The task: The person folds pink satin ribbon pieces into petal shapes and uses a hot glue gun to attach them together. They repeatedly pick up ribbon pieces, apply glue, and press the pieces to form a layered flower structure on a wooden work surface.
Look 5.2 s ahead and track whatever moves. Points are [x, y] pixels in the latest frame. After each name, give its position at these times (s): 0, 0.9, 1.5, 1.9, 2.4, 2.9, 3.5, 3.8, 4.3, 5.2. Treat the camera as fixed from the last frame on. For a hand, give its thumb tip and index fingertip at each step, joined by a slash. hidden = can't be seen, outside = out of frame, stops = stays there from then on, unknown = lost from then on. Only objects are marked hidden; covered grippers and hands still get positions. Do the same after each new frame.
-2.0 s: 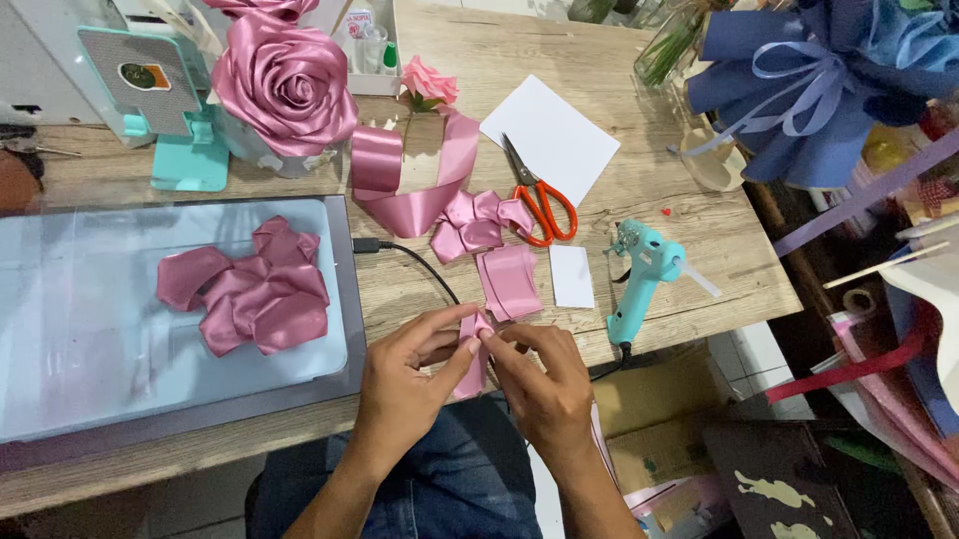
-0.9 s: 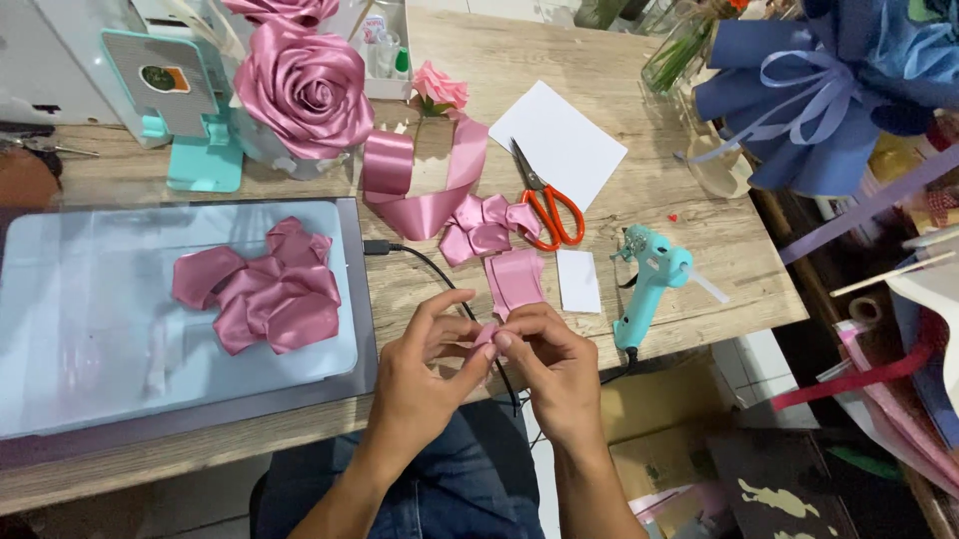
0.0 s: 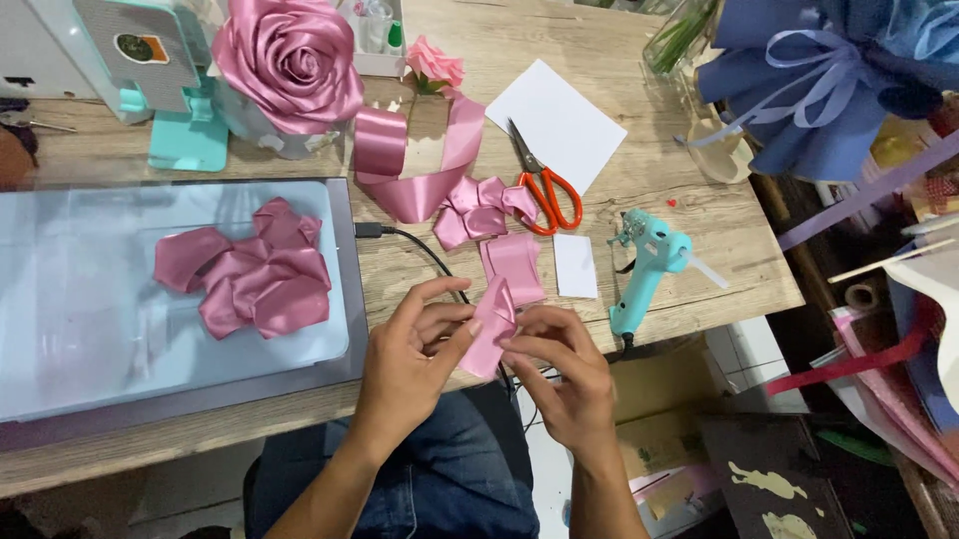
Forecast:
teal hot glue gun: [653, 258] [653, 258] [653, 258] [653, 258] [653, 258] [653, 258] [653, 258] [653, 258] [633, 300] [573, 352]
pink satin ribbon piece: [490, 326] [498, 315] [506, 313] [507, 316] [519, 315] [505, 300] [489, 308] [490, 322] [482, 306] [470, 313]
left hand: [478, 329]/[467, 289] [483, 336]/[460, 282] [488, 340]/[463, 290] [485, 341]/[461, 289] [487, 340]/[462, 285] [478, 327]/[459, 289] [474, 327]/[470, 310] [475, 325]/[466, 293] stops
right hand: [508, 356]/[502, 342] [504, 343]/[509, 338] [503, 335]/[514, 339] [493, 335]/[498, 319] [492, 317]/[495, 319] [500, 334]/[513, 305] [531, 319]/[511, 295] [648, 300]/[686, 308] [601, 306]/[586, 308] [552, 365]/[560, 346]

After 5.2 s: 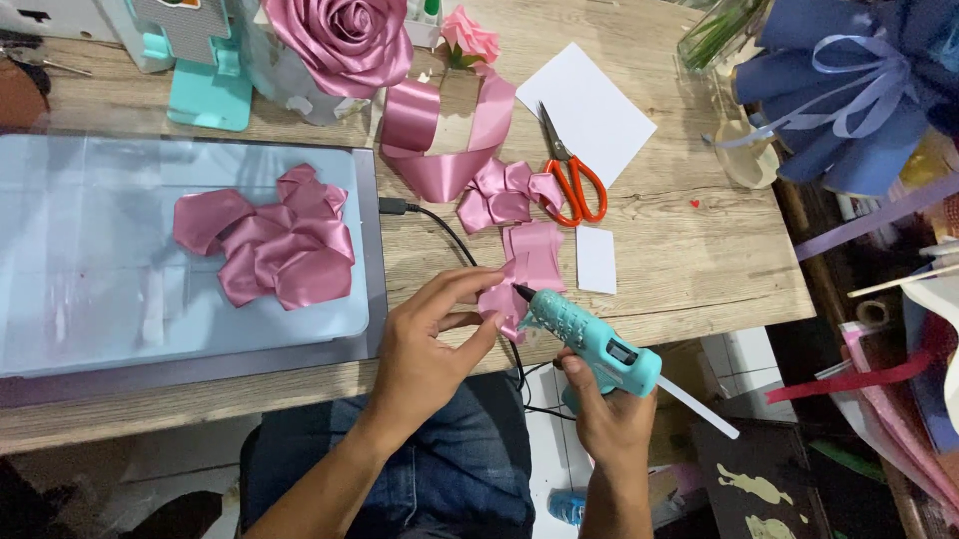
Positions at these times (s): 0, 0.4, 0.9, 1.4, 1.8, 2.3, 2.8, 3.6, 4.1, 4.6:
teal hot glue gun: [596, 347] [600, 349] [603, 361] [611, 360] [599, 335] [597, 335] [616, 337] [683, 264] stops
pink satin ribbon piece: [502, 301] [503, 300] [500, 286] [504, 287] [504, 291] [503, 292] [510, 296] [511, 335] [494, 334] [493, 336]
left hand: [498, 314]/[504, 278] [498, 313]/[502, 277] [496, 309]/[492, 262] [496, 313]/[495, 265] [496, 315]/[501, 270] [498, 317]/[503, 269] [500, 319]/[507, 274] [506, 317]/[501, 291] [508, 318]/[505, 291] [499, 306]/[493, 286]
right hand: [570, 359]/[579, 340] [575, 358]/[569, 349] [575, 373]/[573, 356] [583, 368]/[583, 358] [572, 345]/[569, 331] [570, 344]/[572, 317] [590, 348]/[590, 340] [565, 323]/[575, 305] [522, 313]/[521, 309] [519, 322]/[516, 311]

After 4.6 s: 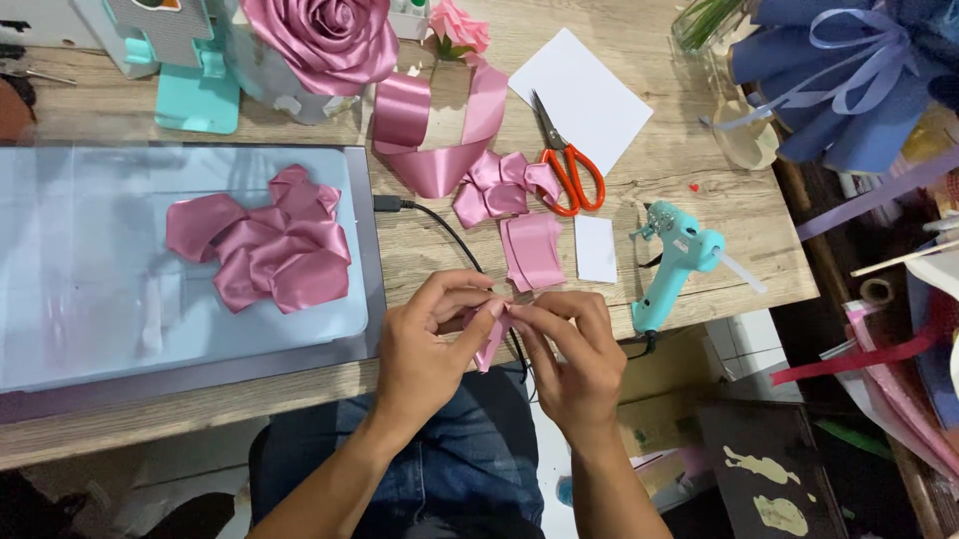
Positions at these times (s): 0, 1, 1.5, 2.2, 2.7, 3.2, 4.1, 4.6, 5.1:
pink satin ribbon piece: [490, 332] [490, 334] [495, 336] [498, 340] [495, 329] [518, 301] [518, 307] [511, 308] [510, 302]
left hand: [495, 302]/[489, 282] [500, 309]/[488, 285] [505, 316]/[488, 277] [498, 309]/[482, 276] [491, 299]/[477, 276] [506, 323]/[488, 260] [510, 335]/[492, 282] [505, 333]/[483, 288] [502, 319]/[481, 274]
right hand: [515, 318]/[511, 308] [513, 323]/[510, 320] [510, 321]/[510, 323] [533, 313]/[518, 304] [496, 371]/[490, 355] [526, 329]/[513, 337] [516, 329]/[534, 325] [516, 330]/[517, 315] [510, 311]/[517, 307]

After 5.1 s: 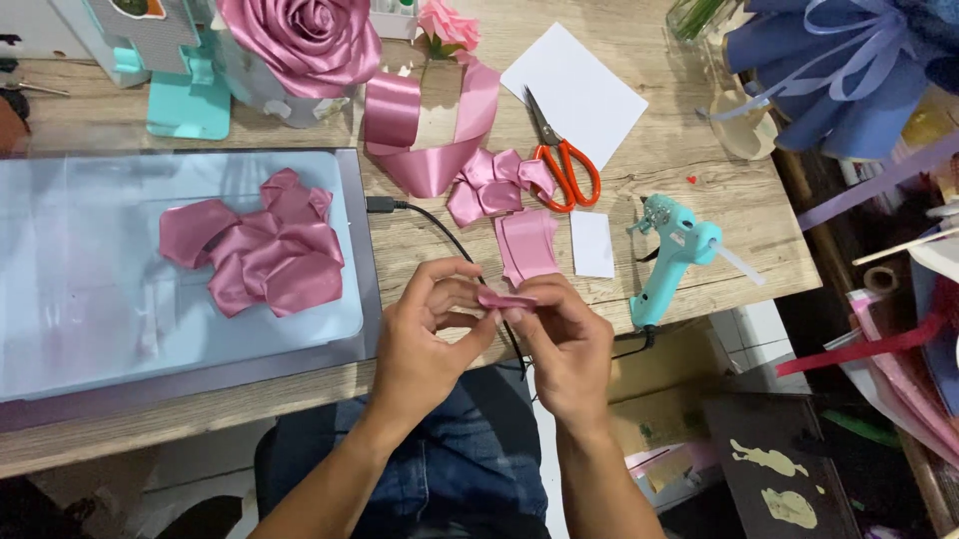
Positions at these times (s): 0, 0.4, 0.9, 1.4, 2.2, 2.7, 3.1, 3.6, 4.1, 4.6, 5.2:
pink satin ribbon piece: [506, 299] [512, 303] [516, 310] [493, 331] [191, 255] [217, 255] [228, 256] stops
pink satin ribbon piece: [527, 244] [527, 244] [527, 244] [527, 244] [527, 244] [527, 244] [527, 244] [532, 245] [530, 245] [527, 271] [522, 277]
left hand: [498, 317]/[477, 272] [499, 315]/[476, 268] [500, 316]/[468, 282] [479, 346]/[443, 318] [145, 290]/[146, 274] outside [207, 347]/[199, 312] [531, 294]/[540, 279] [525, 288]/[517, 274] [529, 299]/[525, 291] [509, 293]/[486, 235]
right hand: [506, 308]/[513, 305] [530, 301]/[528, 313] [541, 307]/[539, 305] [514, 313]/[503, 305] [241, 377]/[216, 292] [224, 326]/[184, 264] [328, 282]/[300, 265] [548, 282]/[545, 276] [545, 277]/[552, 275] [573, 274]/[574, 269] [510, 314]/[515, 312]

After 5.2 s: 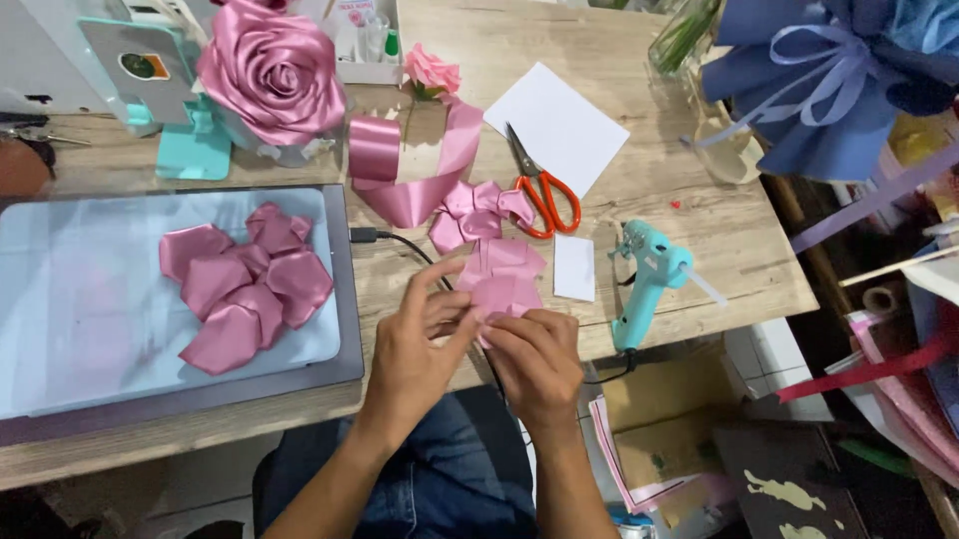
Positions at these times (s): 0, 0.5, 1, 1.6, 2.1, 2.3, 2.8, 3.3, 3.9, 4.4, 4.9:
teal hot glue gun: [653, 269] [653, 276] [576, 344] [559, 341] [557, 339] [570, 347] [564, 356] [559, 355] [657, 258] stops
pink satin ribbon piece: [499, 299] [486, 317] [465, 309] [461, 314] [460, 314] [458, 292] [447, 278] [444, 279] [479, 303] [476, 321] [477, 331]
left hand: [478, 314]/[455, 260] [480, 323]/[485, 308] [465, 317]/[466, 288] [464, 318]/[464, 294] [462, 319]/[464, 294] [456, 316]/[447, 273] [452, 314]/[431, 260] [453, 313]/[433, 263] [470, 324]/[469, 292] [467, 322]/[473, 299] [473, 330]/[477, 298]
right hand: [477, 335]/[481, 333] [629, 295]/[677, 286] [549, 366]/[560, 363] [536, 348]/[544, 340] [532, 346]/[539, 343] [544, 357]/[537, 351] [534, 360]/[523, 326] [537, 365]/[554, 345] [639, 258]/[638, 261] [526, 318]/[529, 314] [497, 309]/[500, 305]

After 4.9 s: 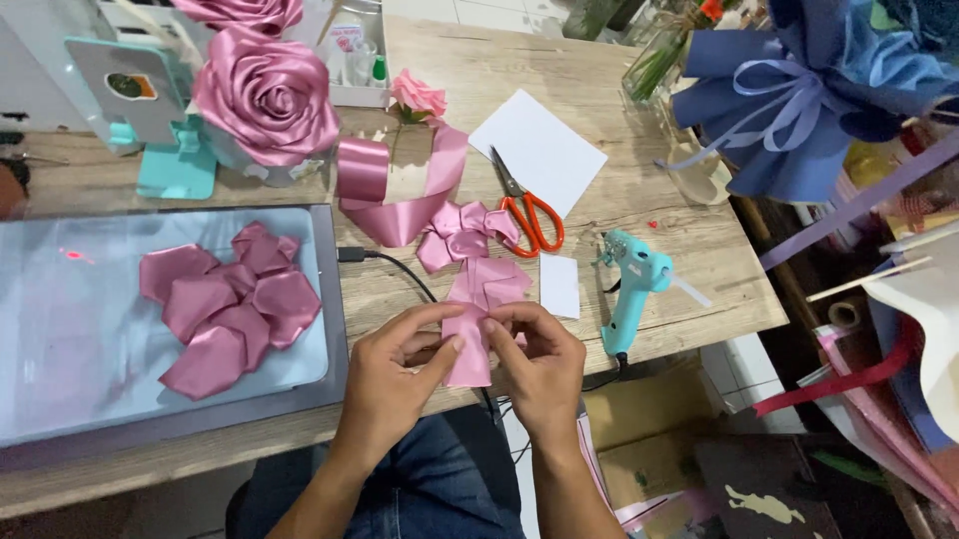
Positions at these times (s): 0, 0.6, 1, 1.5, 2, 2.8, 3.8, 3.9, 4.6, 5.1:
pink satin ribbon piece: [466, 344] [458, 345] [456, 343] [457, 351] [461, 347] [469, 336] [474, 324] [475, 323] [476, 329] [484, 335]
left hand: [462, 344]/[466, 312] [450, 337]/[460, 307] [456, 339]/[463, 306] [455, 341]/[458, 308] [459, 340]/[438, 287] [457, 346]/[446, 294] [466, 347]/[442, 303] [464, 345]/[440, 304] [468, 353]/[442, 303] [467, 354]/[444, 297]
right hand: [486, 323]/[488, 318] [477, 343]/[468, 331] [478, 344]/[464, 333] [470, 347]/[476, 322] [479, 338]/[492, 313] [491, 320]/[489, 300] [489, 353]/[485, 342] [484, 357]/[484, 349] [484, 345]/[497, 344] [475, 345]/[484, 339]

